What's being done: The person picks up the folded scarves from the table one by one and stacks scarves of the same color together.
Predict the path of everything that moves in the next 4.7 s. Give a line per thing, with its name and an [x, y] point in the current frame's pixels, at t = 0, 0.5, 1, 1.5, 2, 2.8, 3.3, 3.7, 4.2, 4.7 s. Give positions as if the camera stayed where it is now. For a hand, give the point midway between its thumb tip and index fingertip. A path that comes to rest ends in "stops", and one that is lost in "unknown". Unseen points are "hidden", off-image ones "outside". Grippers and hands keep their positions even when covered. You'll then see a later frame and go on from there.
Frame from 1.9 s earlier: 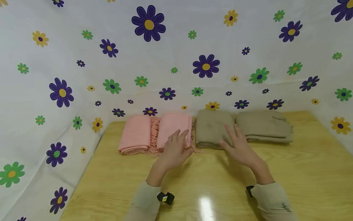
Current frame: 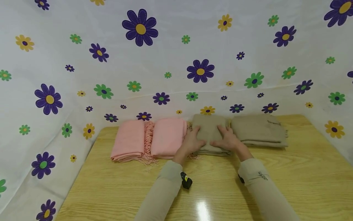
folded beige scarf: [211, 134] [212, 135] [211, 134] [211, 135] [209, 137] [211, 138] [212, 139] [212, 138] [213, 142] [212, 144]
left hand: [196, 131] [195, 132] [202, 138] [201, 139] [199, 138] [198, 139] [196, 139] [192, 139] [192, 135] [195, 135]
right hand: [207, 132] [208, 132] [206, 123] [206, 124] [207, 127] [214, 128] [216, 136] [214, 134] [213, 132] [211, 134]

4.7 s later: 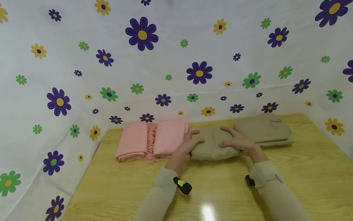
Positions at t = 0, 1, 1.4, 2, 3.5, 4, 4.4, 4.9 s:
folded beige scarf: [213, 143] [207, 149] [199, 157] [181, 183] [173, 190] stops
left hand: [196, 134] [190, 140] [180, 148] [164, 171] [145, 163] [156, 146] [159, 146] [160, 146]
right hand: [212, 133] [206, 140] [200, 149] [186, 178] [187, 160] [175, 136] [170, 141] [171, 143]

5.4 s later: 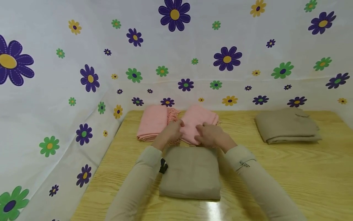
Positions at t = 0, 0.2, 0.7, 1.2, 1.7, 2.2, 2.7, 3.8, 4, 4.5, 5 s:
folded pink fringed scarf: [197, 124] [197, 124] [196, 124] [196, 125] [196, 124] [198, 125] [199, 125] [249, 126] [256, 137] [253, 165] [253, 169]
left hand: [176, 128] [177, 125] [182, 132] [177, 126] [174, 121] [178, 117] [180, 116] [221, 120] [227, 129] [223, 149] [227, 155]
right hand: [190, 130] [190, 123] [196, 123] [198, 125] [202, 120] [202, 118] [202, 118] [252, 117] [258, 128] [256, 154] [255, 159]

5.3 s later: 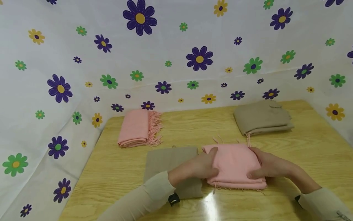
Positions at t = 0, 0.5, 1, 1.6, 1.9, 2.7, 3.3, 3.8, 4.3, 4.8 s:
folded beige scarf: [263, 117] [263, 117] [263, 117] [259, 118] [255, 118] [233, 122] [219, 122] [222, 123] [212, 124] [212, 124]
left hand: [209, 154] [211, 160] [219, 140] [228, 128] [230, 126] [212, 132] [200, 130] [195, 121] [192, 131] [194, 124]
right hand: [237, 155] [238, 154] [255, 122] [258, 115] [253, 117] [232, 120] [220, 120] [213, 125] [212, 122] [212, 122]

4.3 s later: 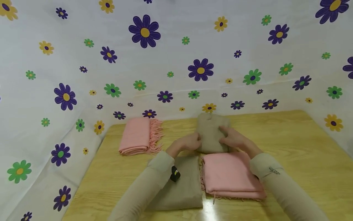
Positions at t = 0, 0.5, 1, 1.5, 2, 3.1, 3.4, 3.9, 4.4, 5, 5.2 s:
folded beige scarf: [213, 133] [212, 133] [208, 135] [194, 140] [179, 169] [176, 182] stops
folded pink fringed scarf: [136, 136] [136, 136] [136, 136] [136, 136] [136, 136] [136, 136] [136, 136] [138, 135] [139, 135] [153, 134] [160, 133]
left hand: [193, 140] [195, 133] [192, 127] [180, 130] [163, 160] [159, 169] [152, 164] [128, 133] [130, 136] [144, 134] [150, 134]
right hand: [212, 131] [212, 131] [208, 130] [193, 138] [178, 170] [176, 170] [179, 168] [176, 142] [140, 143] [155, 139] [162, 137]

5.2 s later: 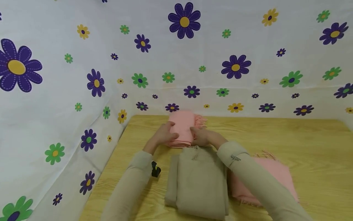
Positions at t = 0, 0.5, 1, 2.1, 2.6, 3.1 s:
folded pink fringed scarf: [181, 128] [197, 127] [205, 128] [206, 133] [205, 133] [210, 119]
left hand: [171, 128] [184, 127] [189, 132] [184, 127] [190, 128] [191, 113]
right hand: [184, 133] [197, 133] [202, 133] unknown

